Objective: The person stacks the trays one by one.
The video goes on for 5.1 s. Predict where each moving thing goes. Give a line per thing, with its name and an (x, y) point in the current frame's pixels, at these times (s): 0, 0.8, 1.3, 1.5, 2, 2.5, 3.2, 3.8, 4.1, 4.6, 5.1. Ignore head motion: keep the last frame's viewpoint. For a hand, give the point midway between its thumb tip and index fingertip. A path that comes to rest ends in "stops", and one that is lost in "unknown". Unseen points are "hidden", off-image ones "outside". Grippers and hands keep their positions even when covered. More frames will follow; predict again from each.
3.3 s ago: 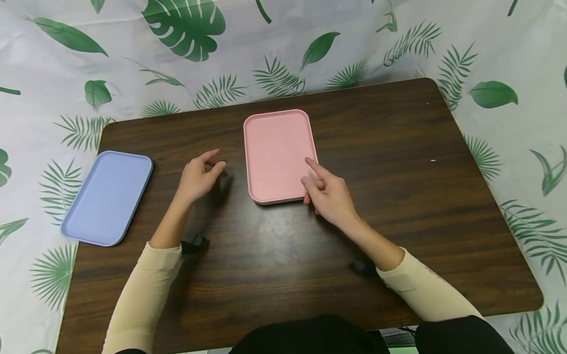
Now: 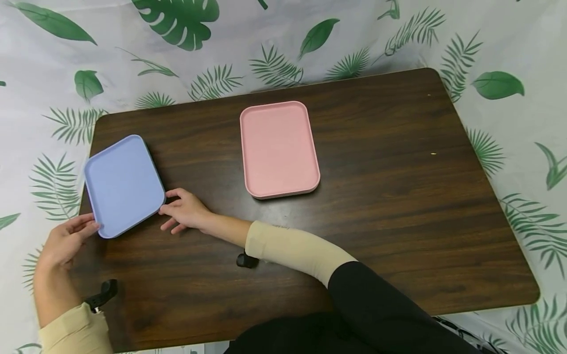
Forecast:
blue plastic tray: (124, 186) (137, 156) (163, 136) (180, 129) (220, 120) (254, 129) (277, 141) (278, 143) stops
right hand: (165, 203) (187, 177) (217, 167) (232, 159) (274, 155) (303, 164) (319, 175) stops

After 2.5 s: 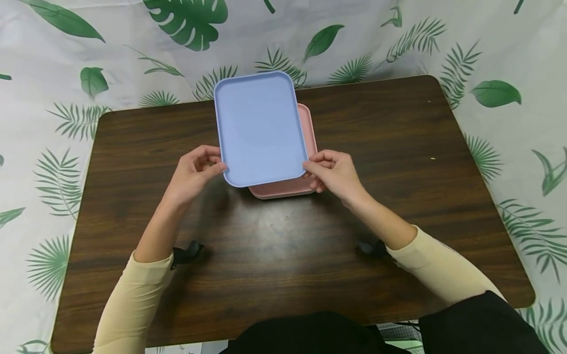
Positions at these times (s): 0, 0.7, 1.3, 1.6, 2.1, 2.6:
blue plastic tray: (260, 129) (282, 141) (282, 144) stops
left hand: (228, 160) (249, 167) stops
right hand: (307, 165) (322, 176) stops

